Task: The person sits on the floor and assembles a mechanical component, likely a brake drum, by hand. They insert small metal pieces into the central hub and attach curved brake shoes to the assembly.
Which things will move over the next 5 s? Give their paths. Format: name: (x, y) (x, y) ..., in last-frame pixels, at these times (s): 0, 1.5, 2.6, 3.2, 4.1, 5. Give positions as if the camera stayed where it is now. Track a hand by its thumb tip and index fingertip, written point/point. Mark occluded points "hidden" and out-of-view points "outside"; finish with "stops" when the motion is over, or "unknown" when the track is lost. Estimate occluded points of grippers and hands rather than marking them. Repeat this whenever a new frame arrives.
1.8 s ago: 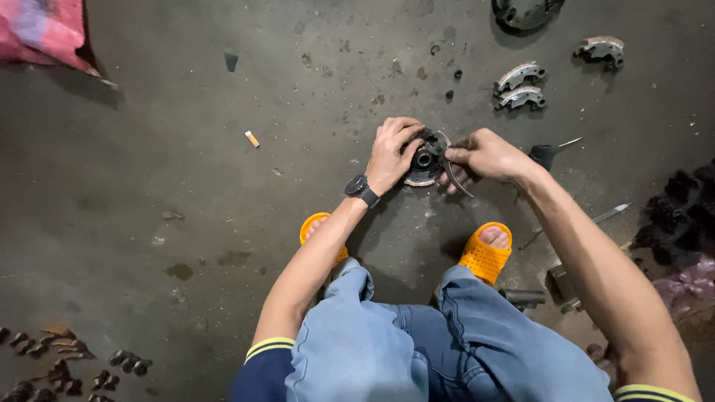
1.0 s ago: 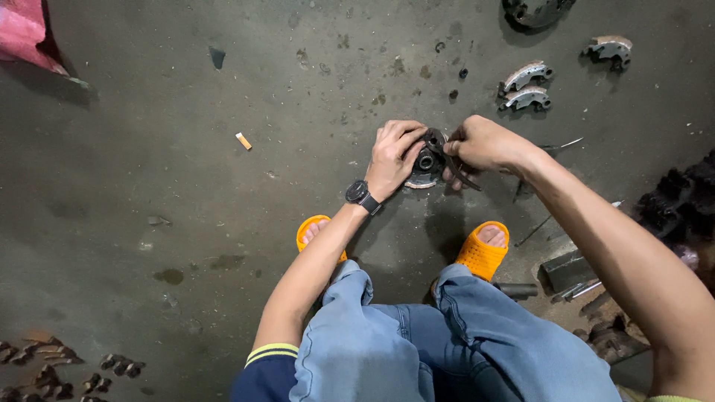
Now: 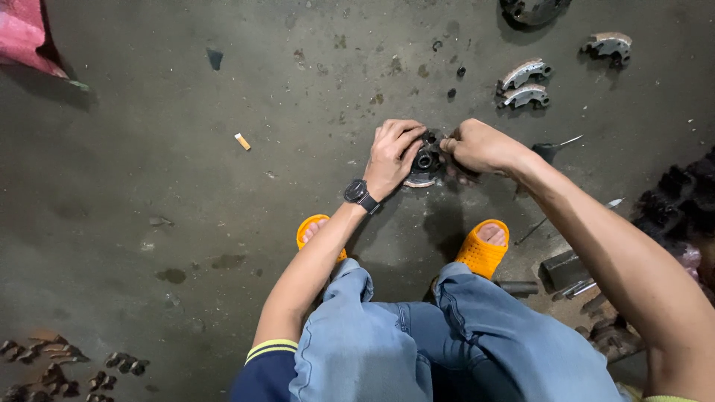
round clutch hub assembly: (422, 160) (430, 161) (430, 175) (434, 177) (438, 167) (431, 161)
dark metal pliers: (450, 162) (553, 217) (520, 285) (501, 279) (578, 232) (520, 233)
small dark retaining clip: (437, 45) hidden (430, 154) hidden hidden hidden
left hand: (419, 140)/(426, 132) (431, 52)/(432, 43) (425, 157)/(431, 150) (433, 166)/(436, 167) (422, 142)/(417, 144) (427, 144)/(430, 132)
right hand: (441, 141)/(447, 165) (464, 204)/(460, 211) (436, 182)/(442, 195) (441, 182)/(439, 197) (487, 166)/(478, 174) (454, 180)/(460, 188)

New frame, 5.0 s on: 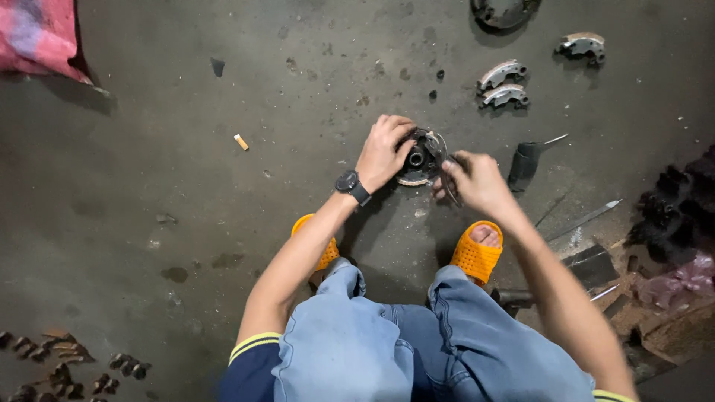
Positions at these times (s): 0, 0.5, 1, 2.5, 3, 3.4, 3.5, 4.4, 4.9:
round clutch hub assembly: (417, 159) (415, 156) (414, 155) (417, 158) (415, 159) (412, 155) (402, 150) stops
dark metal pliers: (444, 173) (423, 141) (422, 136) (465, 127) (486, 175) stops
left hand: (412, 142)/(414, 130) (410, 138)/(414, 127) (410, 136)/(413, 125) (415, 184)/(399, 136) (417, 183)/(399, 137) (411, 182)/(393, 134) (406, 175)/(380, 129) stops
right hand: (433, 171)/(441, 179) (418, 147)/(427, 160) (430, 137)/(436, 158) (462, 143)/(466, 146) (423, 146)/(447, 136) (461, 133)/(473, 117) (457, 107)/(459, 93) (417, 146)/(416, 136) (460, 148)/(470, 134)

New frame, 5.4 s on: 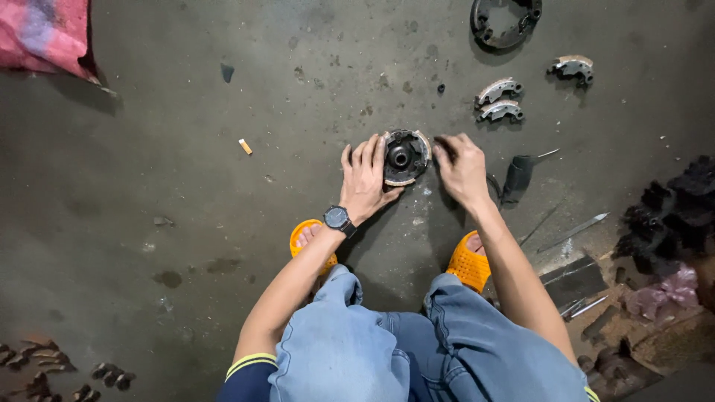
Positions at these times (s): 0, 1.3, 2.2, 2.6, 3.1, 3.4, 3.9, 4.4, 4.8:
dark curved clutch shoe: (524, 27) (524, 27) (524, 27) (524, 27) (524, 27) (524, 27) (524, 27) (524, 27) (483, 20)
left hand: (397, 191)/(383, 138) (414, 187)/(403, 138) (414, 190)/(402, 138) (413, 189)/(402, 139) (413, 190)/(401, 138) (404, 187)/(400, 137) (404, 189)/(403, 139) (422, 178)/(410, 126) (403, 124)/(396, 105)
right hand: (436, 148)/(435, 140) (431, 148)/(452, 147) (429, 155)/(439, 149) (428, 157)/(430, 149) (458, 162)/(454, 134) (436, 148)/(435, 142) (429, 149)/(434, 148) (504, 90)/(521, 67) (452, 59)/outside

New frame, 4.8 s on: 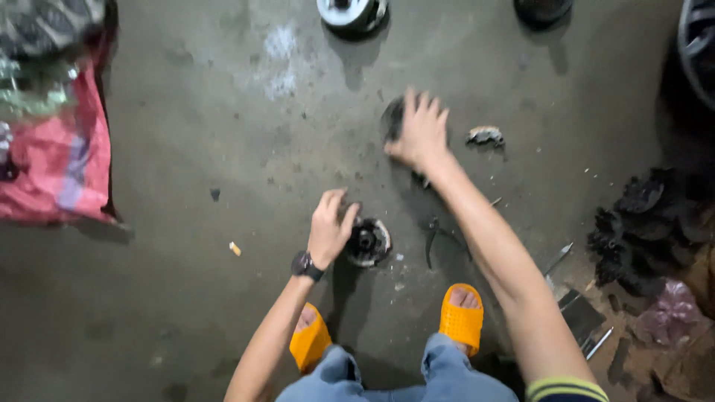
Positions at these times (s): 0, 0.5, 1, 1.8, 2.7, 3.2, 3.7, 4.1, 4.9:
dark curved clutch shoe: hidden hidden hidden hidden hidden hidden (374, 222) (376, 207) (364, 212)
dark curved clutch shoe: (402, 118) (392, 176) (392, 200) (387, 191) (399, 184) (398, 203) (401, 187) (373, 174) (387, 194)
left hand: (355, 206)/(347, 192) (361, 182)/(365, 177) (349, 202)/(369, 189) (357, 195)/(360, 183) (359, 196)/(358, 197) (374, 217)/(376, 212) (356, 197)/(350, 185) (351, 189)/(347, 186) (366, 202)/(366, 182)
right hand: (387, 149)/(412, 90) (390, 187)/(396, 165) (394, 211)/(395, 204) (388, 200)/(393, 197) (387, 196)/(391, 188) (389, 214)/(392, 209) (389, 200)/(398, 192) (406, 162)/(413, 155) (376, 201)/(378, 193)

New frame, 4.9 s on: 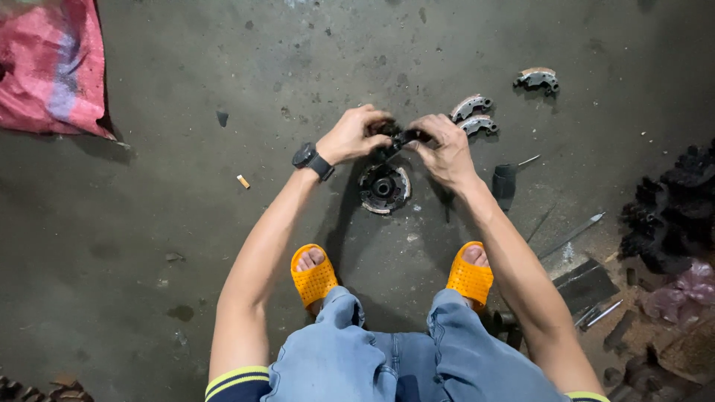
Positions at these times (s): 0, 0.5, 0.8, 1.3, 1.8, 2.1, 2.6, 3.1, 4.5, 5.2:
dark curved clutch shoe: (382, 127) (382, 133) (385, 139) (380, 120) (352, 120) stops
dark curved clutch shoe: (388, 152) (395, 156) (399, 158) (393, 157) (392, 130) (383, 125) (384, 127) (392, 121) stops
dark curved clutch shoe: (416, 135) (421, 136) (423, 134) (427, 127) (426, 117) (419, 117) (412, 134) (421, 130) (410, 142) (382, 144)
left hand: (390, 142)/(393, 119) (389, 143)/(388, 125) (392, 141)/(397, 138) (379, 129)/(372, 125) (386, 153)/(385, 149) (390, 140)/(390, 139) (391, 141)/(395, 135) (395, 138)/(391, 130) (406, 161)/(404, 146) (387, 145)/(382, 133)
right hand: (404, 141)/(407, 131) (410, 142)/(417, 133) (409, 144)/(419, 129) (409, 136)/(421, 120) (420, 112)/(435, 104) (402, 124)/(415, 109) (403, 154)/(403, 133) (402, 146)/(412, 127) (416, 145)/(426, 135) (402, 165)/(403, 156)

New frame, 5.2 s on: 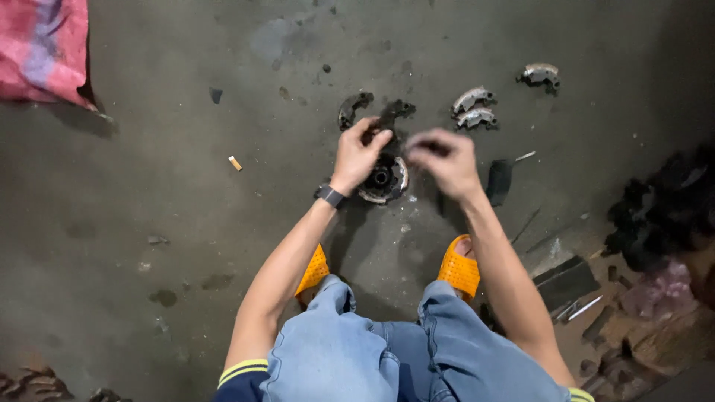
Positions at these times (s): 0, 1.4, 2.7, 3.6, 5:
dark curved clutch shoe: (383, 131) (383, 138) (366, 137) (362, 123) (349, 132)
thin metal rod: (525, 227) (525, 227) (525, 227) (390, 162) (414, 161)
left hand: (388, 132)/(383, 120) (387, 140)/(376, 128) (360, 136)/(356, 127) (371, 136)/(359, 136) (352, 146)/(353, 138)
right hand: (405, 153)/(406, 143) (397, 145)/(396, 143) (522, 204)/(556, 205) (395, 158)/(395, 143) (385, 153)/(382, 148)

